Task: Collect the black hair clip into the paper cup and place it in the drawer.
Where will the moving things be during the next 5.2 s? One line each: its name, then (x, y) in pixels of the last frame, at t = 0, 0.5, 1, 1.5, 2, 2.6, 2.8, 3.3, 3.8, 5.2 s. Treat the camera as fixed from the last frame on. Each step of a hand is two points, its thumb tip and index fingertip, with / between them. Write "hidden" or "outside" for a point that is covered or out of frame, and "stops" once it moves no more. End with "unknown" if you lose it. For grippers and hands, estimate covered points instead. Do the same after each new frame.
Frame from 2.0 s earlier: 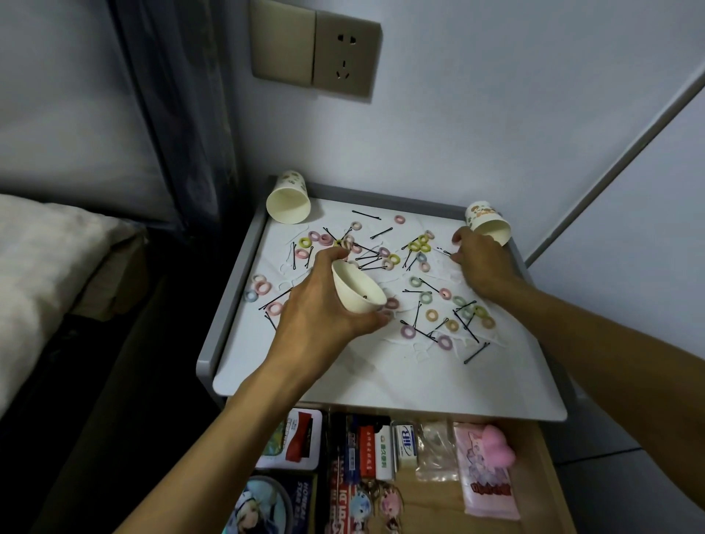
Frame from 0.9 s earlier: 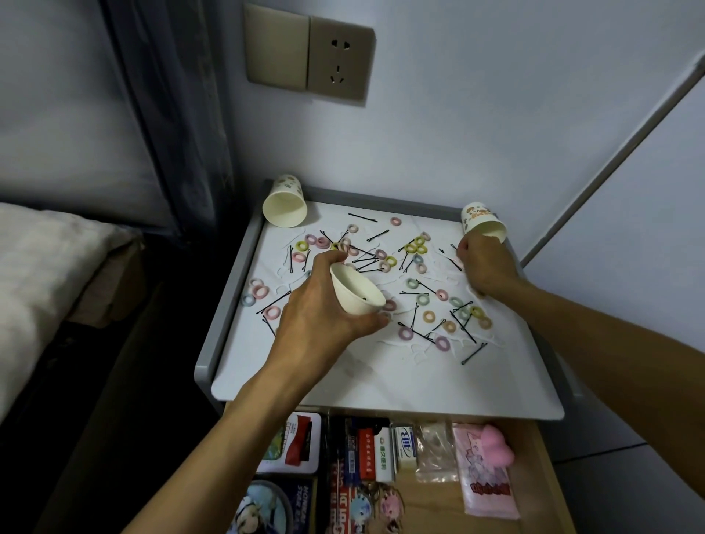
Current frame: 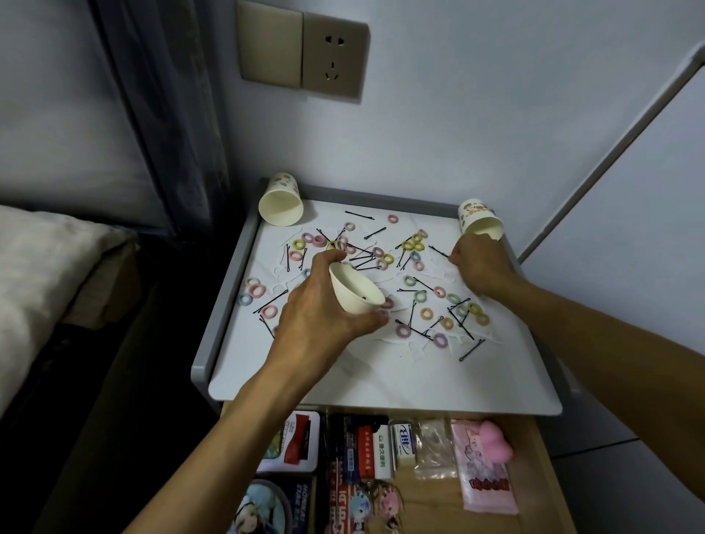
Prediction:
white paper cup: (356, 288) (375, 297) (387, 317) (390, 321) (393, 322) (395, 328) (389, 330) (390, 321) stops
black hair clips: (439, 252) (460, 264) (468, 340) (465, 354) (462, 357) (425, 306) hidden hidden hidden hidden
black hair clips: (459, 304) (459, 304) (459, 304) (459, 304) (459, 304) (461, 304) (462, 304) (464, 303) (471, 297) (472, 284)
left hand: (390, 315)/(348, 254) (413, 331)/(368, 259) (421, 348)/(381, 276) (422, 355)/(383, 280) (426, 355)/(386, 281) (426, 365)/(390, 286) (424, 365)/(390, 284) (420, 358)/(385, 280) stops
right hand: (457, 256)/(461, 257) (475, 269)/(470, 267) (480, 340)/(474, 337) (476, 354)/(476, 352) (469, 355)/(467, 353) (434, 306)/(425, 306) (409, 310)/(400, 309) (462, 312)/(462, 301) (476, 301)/(476, 298) (481, 289)/(476, 284)

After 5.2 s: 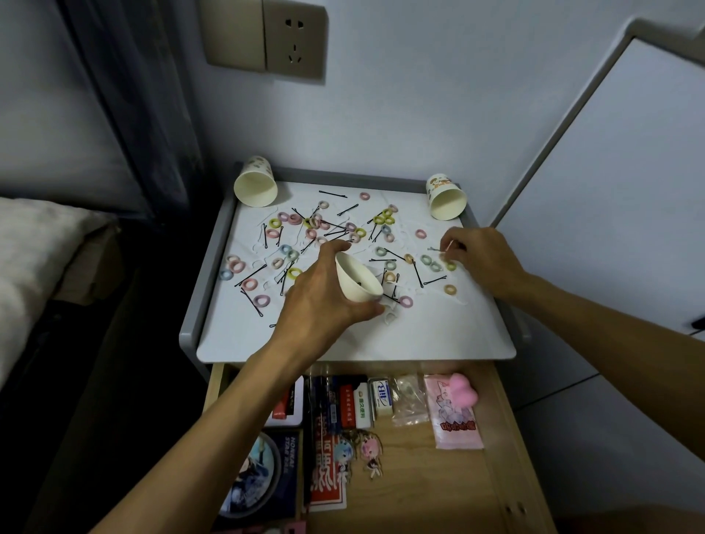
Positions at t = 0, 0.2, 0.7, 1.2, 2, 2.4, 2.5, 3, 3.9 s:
white paper cup: (358, 277) (358, 277) (358, 278) (354, 276) (352, 275) (351, 280) (350, 280) (320, 255) (324, 257)
black hair clips: (436, 250) (431, 276) (429, 280) (412, 265) (419, 236) hidden hidden hidden hidden
left hand: (385, 306)/(351, 243) (386, 306)/(352, 242) (387, 307)/(352, 242) (382, 303)/(347, 240) (381, 303)/(345, 240) (381, 304)/(347, 242) (378, 302)/(345, 241) (355, 281)/(313, 220) (355, 281)/(315, 220)
right hand: (445, 254)/(440, 249) (440, 275)/(435, 271) (438, 277)/(439, 281) (410, 274)/(422, 268) (424, 245)/(422, 247) (359, 274)/(346, 274) (351, 268)/(341, 265) (381, 258)/(393, 259) (389, 255)/(384, 249)

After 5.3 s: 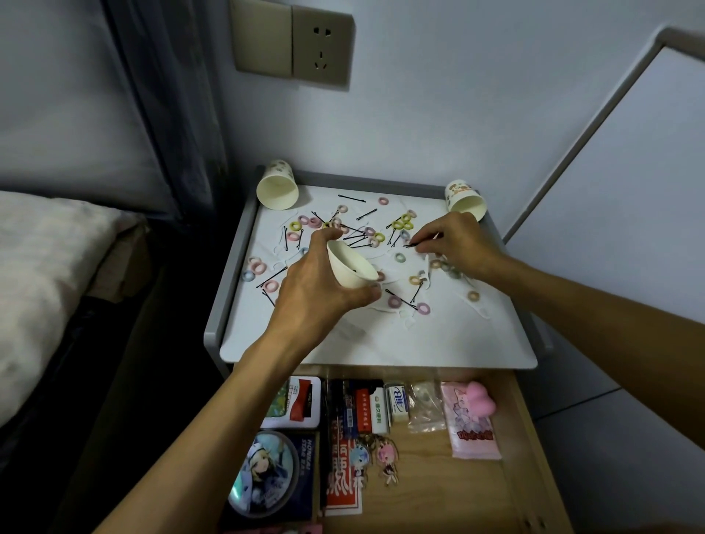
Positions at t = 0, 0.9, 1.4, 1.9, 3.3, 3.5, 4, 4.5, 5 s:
white paper cup: (351, 265) (355, 268) (353, 268) (337, 256) (300, 241) (302, 242) (302, 243) (309, 247) (327, 248)
black hair clips: (416, 292) (416, 292) (416, 294) (407, 269) (345, 297) (345, 297) (351, 260) (369, 224) hidden
left hand: (383, 291)/(343, 229) (382, 296)/(346, 233) (381, 295)/(345, 232) (371, 281)/(330, 221) (335, 261)/(288, 205) (338, 263)/(290, 206) (337, 264)/(290, 206) (345, 271)/(302, 216) (359, 276)/(319, 215)
right hand: (418, 250)/(412, 241) (385, 242)/(378, 237) (422, 293)/(421, 294) (412, 276)/(408, 273) (355, 295)/(358, 287) (361, 292)/(363, 287) (363, 262)/(364, 269) (383, 228)/(375, 228) (336, 223)/(325, 226)

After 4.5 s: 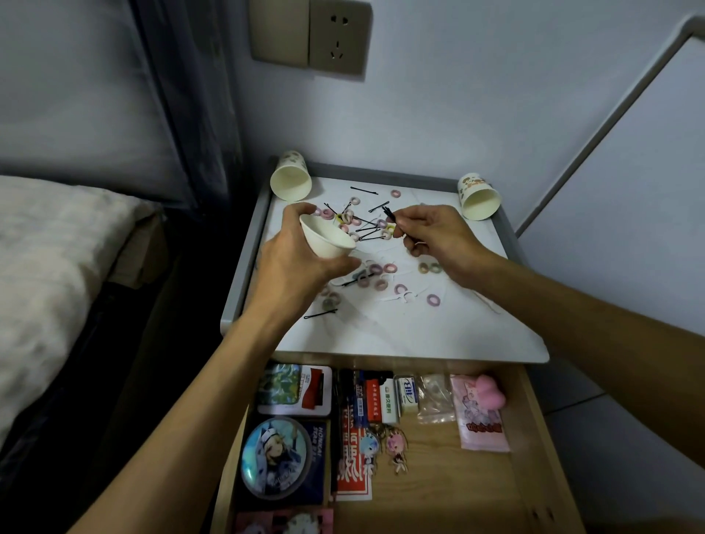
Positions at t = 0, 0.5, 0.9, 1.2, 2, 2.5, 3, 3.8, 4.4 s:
white paper cup: (326, 237) (344, 238) (320, 224) (315, 221) (324, 219) (321, 218) (315, 220) (315, 222) (308, 213)
black hair clips: (406, 229) (406, 229) (406, 229) (406, 229) (406, 231) (406, 213) (404, 217) (321, 188) hidden
left hand: (361, 261)/(319, 206) (375, 267)/(336, 205) (353, 248)/(310, 189) (349, 242)/(306, 187) (356, 239)/(312, 185) (353, 239)/(309, 184) (350, 240)/(305, 184) (348, 244)/(307, 191) (340, 236)/(297, 181)
right hand: (398, 220)/(390, 219) (353, 214)/(342, 216) (411, 214)/(404, 211) (412, 228)/(402, 218) (411, 236)/(406, 233) (413, 209)/(411, 211) (410, 215)/(412, 217) (330, 192)/(318, 193) (382, 185)/(369, 186)

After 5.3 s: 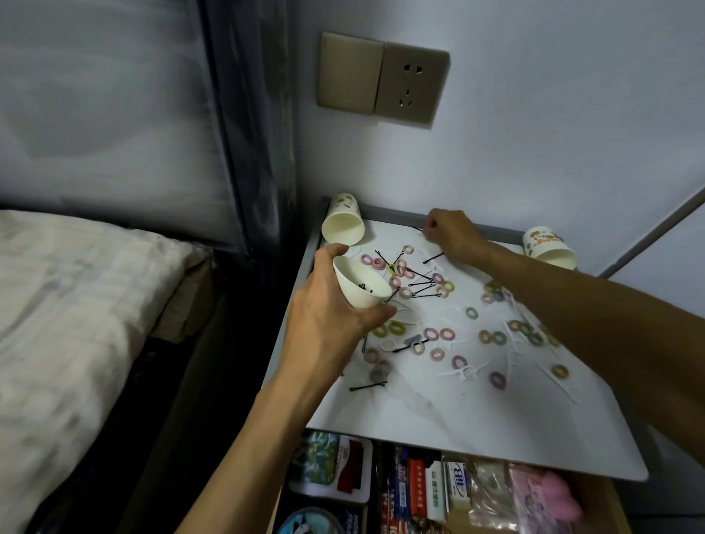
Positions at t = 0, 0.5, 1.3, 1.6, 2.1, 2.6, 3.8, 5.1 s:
white paper cup: (361, 282) (366, 283) (371, 283) (369, 282) (369, 282) (368, 282) (350, 273) (333, 267)
black hair clips: (420, 229) (430, 259) (416, 273) (414, 276) (416, 281) (411, 286) (416, 297) (385, 301)
left hand: (398, 309)/(352, 244) (402, 311)/(358, 247) (408, 310)/(359, 246) (407, 309)/(361, 246) (407, 309)/(359, 244) (407, 309)/(358, 244) (390, 299)/(339, 236) (372, 289)/(323, 230)
right hand: (428, 233)/(430, 237) (440, 259)/(440, 260) (424, 280)/(426, 272) (428, 273)/(428, 276) (426, 282)/(424, 280) (420, 281)/(422, 282) (426, 293)/(426, 297) (393, 299)/(388, 298)

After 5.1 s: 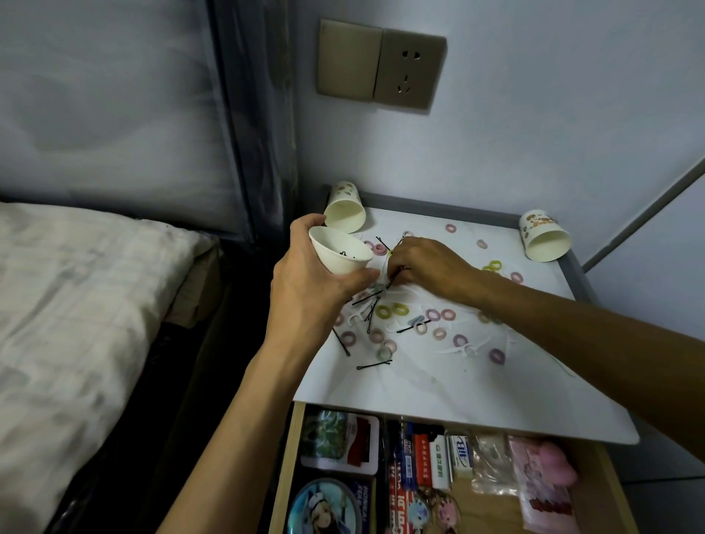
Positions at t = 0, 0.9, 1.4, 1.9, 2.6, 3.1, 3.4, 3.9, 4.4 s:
white paper cup: (339, 250) (345, 260) (337, 252) (341, 253) (338, 252) (342, 251) (341, 250) (304, 242) (303, 244)
black hair clips: (400, 243) (400, 243) (400, 243) (405, 244) (393, 245) (410, 244) (412, 246) (365, 253) (361, 268)
left hand: (377, 269)/(329, 215) (382, 277)/(336, 221) (375, 273)/(329, 218) (380, 272)/(330, 215) (377, 272)/(327, 216) (381, 270)/(331, 214) (378, 269)/(329, 214) (347, 257)/(291, 207) (343, 259)/(287, 208)
right hand: (395, 283)/(390, 282) (343, 257)/(327, 250) (408, 242)/(396, 244) (418, 248)/(420, 249) (402, 246)/(397, 246) (423, 244)/(422, 247) (421, 248)/(418, 247) (374, 251)/(370, 251) (374, 267)/(373, 265)

